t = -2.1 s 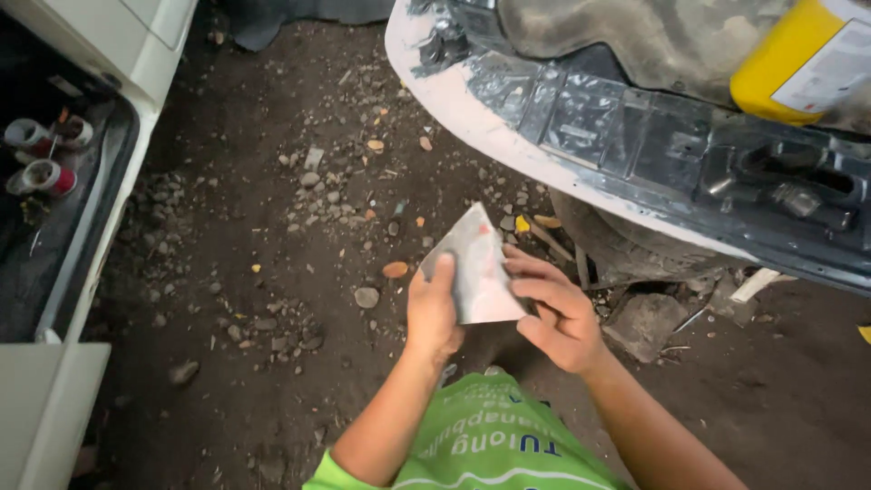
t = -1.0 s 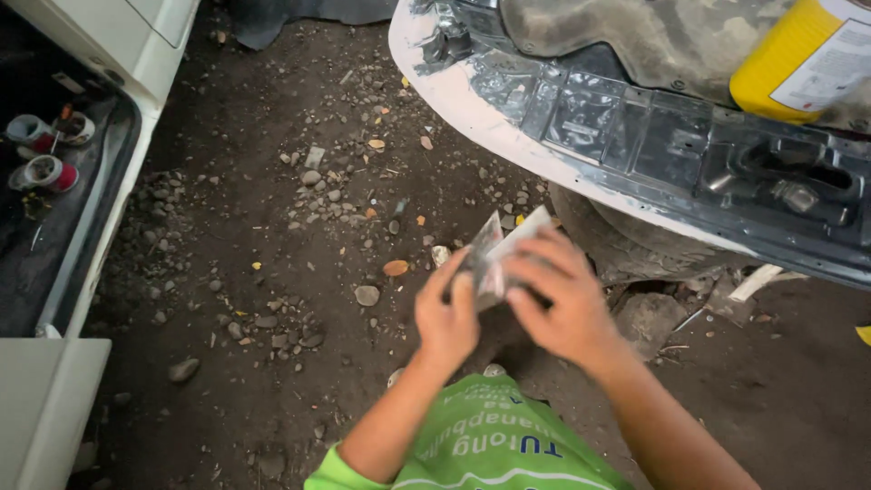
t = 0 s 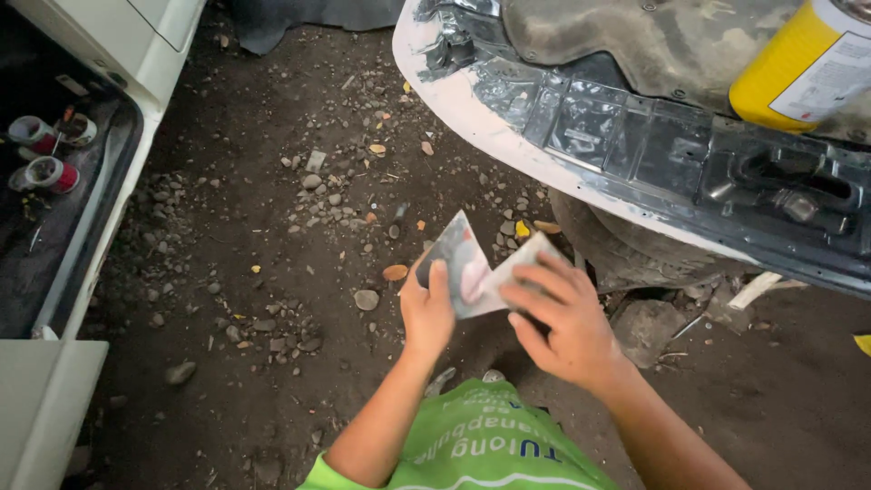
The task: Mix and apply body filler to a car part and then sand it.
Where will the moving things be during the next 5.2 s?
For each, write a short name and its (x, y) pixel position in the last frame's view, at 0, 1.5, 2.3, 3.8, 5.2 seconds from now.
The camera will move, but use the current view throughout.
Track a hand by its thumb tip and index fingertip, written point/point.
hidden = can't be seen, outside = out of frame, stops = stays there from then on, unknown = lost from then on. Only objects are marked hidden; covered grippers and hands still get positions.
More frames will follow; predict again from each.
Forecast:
large metal putty spreader: (459, 268) (475, 252) (468, 267) (491, 270) (480, 265)
small putty spreader with dark grip: (525, 275) (506, 295) (533, 271) (547, 280) (541, 279)
left hand: (439, 263)/(437, 250) (451, 272)/(453, 244) (451, 264)/(457, 255) (463, 255)/(476, 249) (451, 251)/(465, 241)
right hand: (514, 321)/(501, 299) (503, 340)/(492, 315) (519, 328)/(510, 295) (555, 328)/(543, 294) (549, 318)/(538, 285)

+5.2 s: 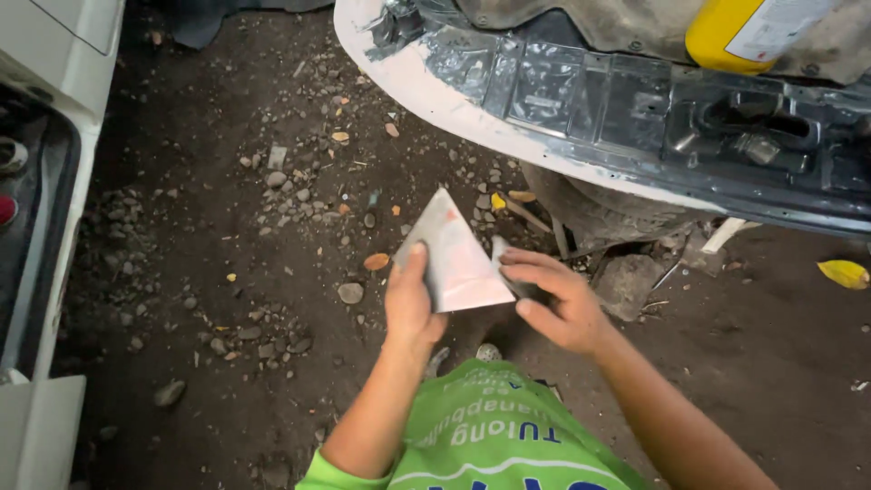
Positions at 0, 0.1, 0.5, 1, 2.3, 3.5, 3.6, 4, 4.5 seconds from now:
large metal putty spreader: (450, 257) (450, 258) (464, 251) (451, 252) (479, 251) (458, 260) (449, 257) (455, 249) (440, 256)
small putty spreader with dark grip: (510, 267) (526, 259) (497, 283) (531, 244) (506, 266) (505, 265) (520, 258) (489, 282) (524, 254)
left hand: (418, 248)/(432, 234) (420, 252)/(427, 242) (442, 268)/(441, 243) (420, 246)/(430, 237) (467, 270)/(466, 246) (425, 251)/(437, 238) (419, 252)/(431, 241) (436, 265)/(432, 240) (414, 255)/(417, 242)
right hand: (523, 306)/(508, 273) (533, 295)/(521, 264) (499, 332)/(482, 307) (530, 288)/(522, 258) (502, 314)/(492, 287) (523, 307)/(506, 277) (529, 297)/(514, 269) (495, 329)/(478, 309) (529, 294)/(520, 267)

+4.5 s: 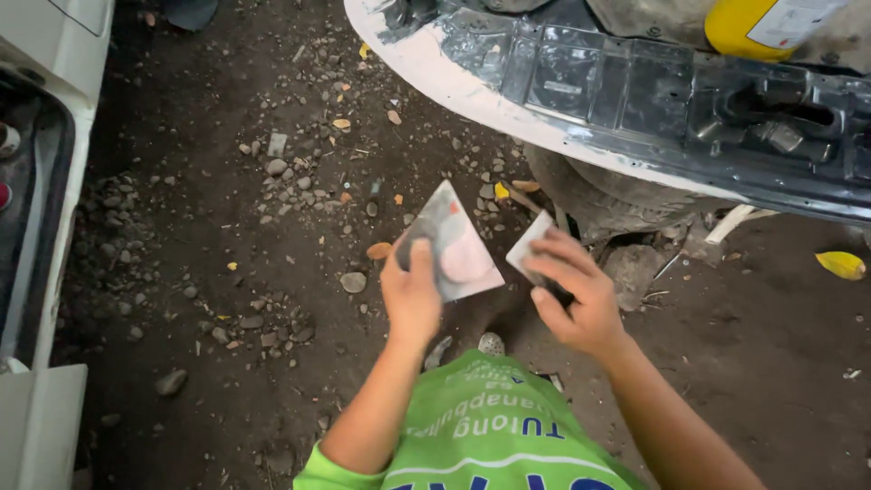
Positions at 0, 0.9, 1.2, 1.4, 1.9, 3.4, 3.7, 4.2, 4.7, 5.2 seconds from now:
large metal putty spreader: (448, 246) (480, 236) (460, 234) (466, 252) (457, 239) (380, 183) (358, 159) (370, 185) (378, 184) (378, 182)
small putty spreader with dark grip: (536, 249) (510, 245) (505, 273) (517, 262) (512, 270) (431, 224) (523, 102) (456, 74) (444, 77) (448, 73)
left hand: (421, 244)/(425, 230) (469, 261)/(469, 234) (442, 244)/(439, 221) (434, 240)/(448, 228) (433, 243)/(436, 227) (365, 204)/(360, 184) (328, 169)/(330, 157) (345, 192)/(347, 185) (354, 188)/(360, 186) (354, 185)/(359, 185)
right hand: (539, 290)/(531, 262) (505, 302)/(495, 278) (511, 324)/(498, 303) (530, 308)/(517, 276) (511, 322)/(503, 294) (440, 267)/(429, 246) (564, 97)/(533, 72) (489, 93)/(459, 81) (476, 91)/(446, 87) (480, 87)/(451, 83)

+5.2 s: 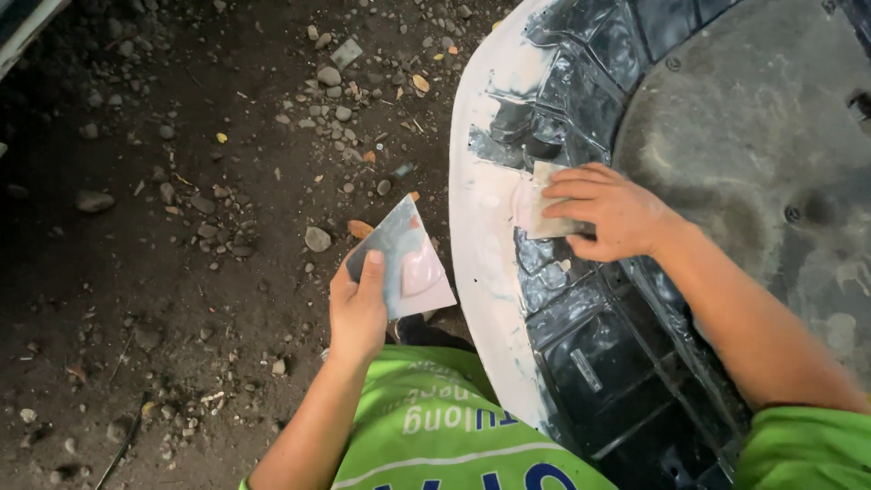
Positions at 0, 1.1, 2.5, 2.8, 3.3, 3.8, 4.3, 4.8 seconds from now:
large metal putty spreader: (403, 261) (498, 220) (423, 221) (422, 221) (424, 223) (519, 209) (514, 177) (430, 196)
small putty spreader with dark grip: (554, 201) (567, 254) (555, 202) (545, 204) (550, 213) (596, 245) (561, 219) (542, 221)
left hand: (375, 256)/(384, 245) (460, 207)/(475, 190) (377, 232)/(395, 201) (376, 231)/(396, 204) (385, 234)/(396, 211) (492, 200)/(498, 182) (496, 202)/(487, 166) (396, 190)/(409, 168)
right hand: (573, 241)/(548, 216) (575, 290)/(558, 243) (576, 241)/(552, 209) (565, 244)/(544, 212) (570, 253)/(547, 223) (598, 293)/(585, 240) (549, 282)/(542, 243) (562, 257)/(533, 236)

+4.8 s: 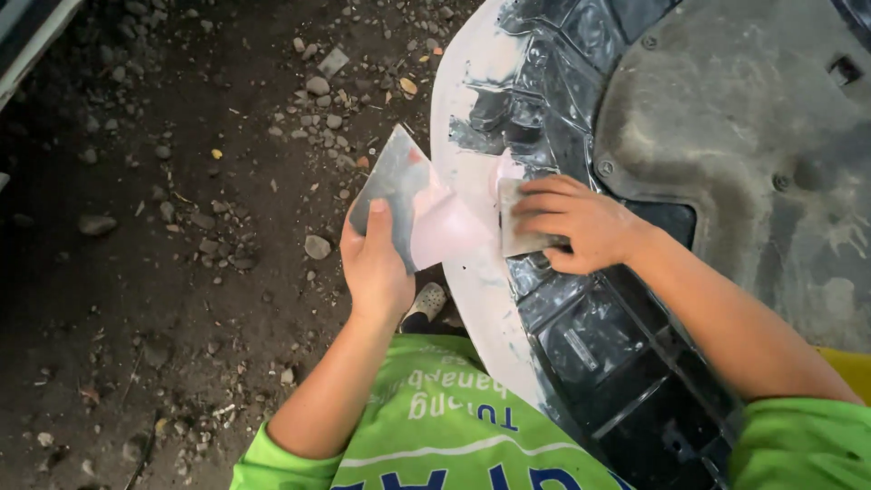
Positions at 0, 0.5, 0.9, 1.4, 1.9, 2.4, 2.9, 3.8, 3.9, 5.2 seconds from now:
large metal putty spreader: (412, 204) (408, 213) (405, 220) (412, 226) (449, 221) (506, 204) (430, 199) (431, 211) (431, 211) (421, 211)
small putty spreader with dark grip: (527, 218) (516, 215) (520, 228) (546, 246) (548, 229) (547, 216) (556, 249) (546, 254) (543, 257) (512, 263)
left hand: (378, 201)/(390, 179) (374, 212)/(383, 193) (373, 218)/(384, 206) (383, 221)/(394, 208) (415, 216)/(424, 201) (490, 235)/(493, 195) (406, 225)/(406, 184) (405, 223)/(410, 192) (405, 223)/(411, 193) (395, 222)/(400, 196)
right hand: (549, 252)/(519, 233) (540, 249)/(510, 231) (551, 266)/(522, 246) (573, 283)/(543, 263) (574, 279)/(552, 240) (544, 281)/(529, 245) (582, 290)/(549, 270) (582, 290)/(550, 273) (575, 292)/(542, 274) (554, 310)/(528, 292)

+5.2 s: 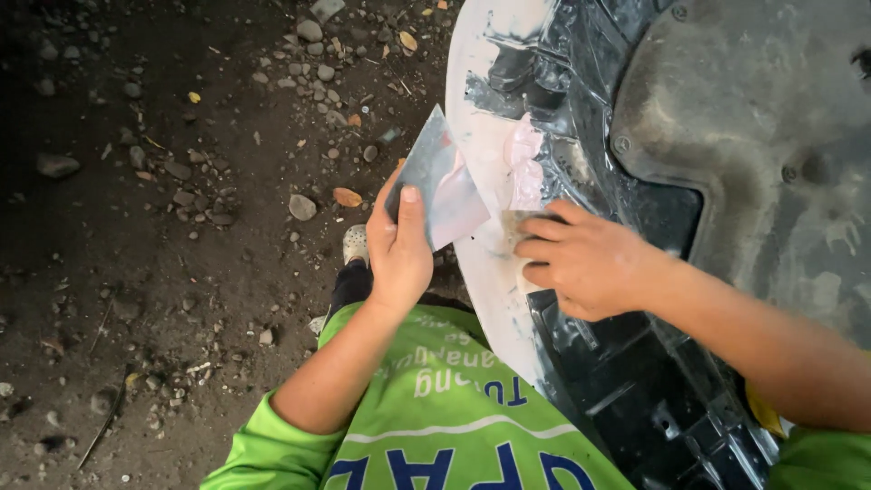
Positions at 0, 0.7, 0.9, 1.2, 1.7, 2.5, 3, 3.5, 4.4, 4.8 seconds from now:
large metal putty spreader: (438, 182) (415, 181) (419, 185) (407, 184) (409, 186) (506, 168) (576, 150) (523, 161) (470, 139) (469, 141)
small putty spreader with dark grip: (525, 246) (516, 232) (505, 225) (508, 221) (494, 215) (592, 205) (583, 199) (622, 178) (555, 202) (543, 184)
left hand: (411, 191)/(417, 164) (386, 187)/(394, 165) (383, 191)/(393, 170) (370, 191)/(383, 173) (377, 191)/(389, 173) (462, 162)/(469, 139) (542, 178)/(548, 139) (479, 166)/(483, 135) (449, 166)/(443, 127) (448, 169)/(446, 131)
right hand: (565, 298)/(539, 278) (551, 272)/(517, 250) (541, 264)/(508, 243) (545, 257)/(509, 237) (528, 254)/(493, 237) (598, 242)/(582, 190) (581, 265)/(565, 224) (625, 231)/(624, 184) (577, 239)/(553, 220) (573, 222)/(545, 201)

